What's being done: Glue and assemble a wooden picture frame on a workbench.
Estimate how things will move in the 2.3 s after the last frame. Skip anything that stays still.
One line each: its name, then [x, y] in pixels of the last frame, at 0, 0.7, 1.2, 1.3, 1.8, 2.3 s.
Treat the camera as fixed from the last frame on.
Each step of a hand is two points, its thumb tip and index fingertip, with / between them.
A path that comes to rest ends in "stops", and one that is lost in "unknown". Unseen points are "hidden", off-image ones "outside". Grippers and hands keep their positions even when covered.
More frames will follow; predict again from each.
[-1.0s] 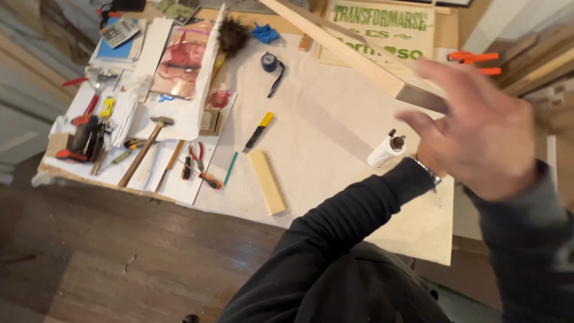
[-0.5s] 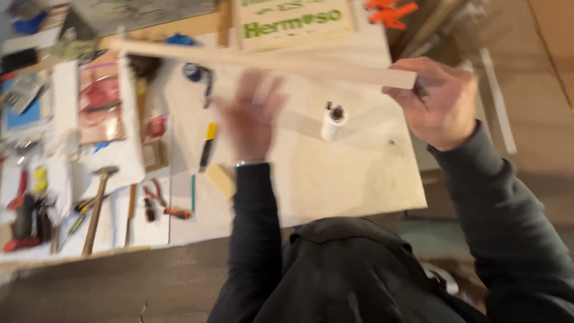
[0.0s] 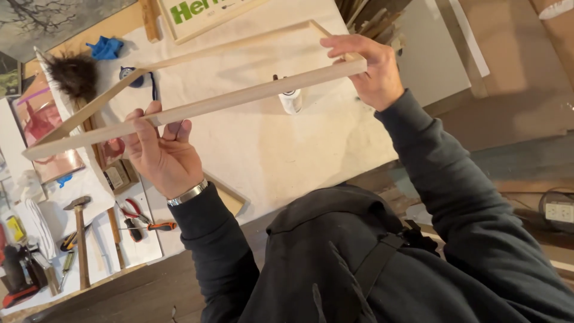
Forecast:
light wooden picture frame: [205, 104] [194, 101] [197, 96] [198, 99] [216, 95] [220, 96]
left hand: [135, 123]/[136, 109] [133, 130]/[129, 120] [141, 126]/[136, 117] [140, 129]/[136, 119] [150, 125]/[147, 115] [164, 124]/[159, 116]
right hand: [341, 55]/[332, 50] [314, 51]/[313, 18] [312, 43]/[323, 2] [309, 43]/[321, 6] [396, 23]/[356, 3] [419, 37]/[395, 13]

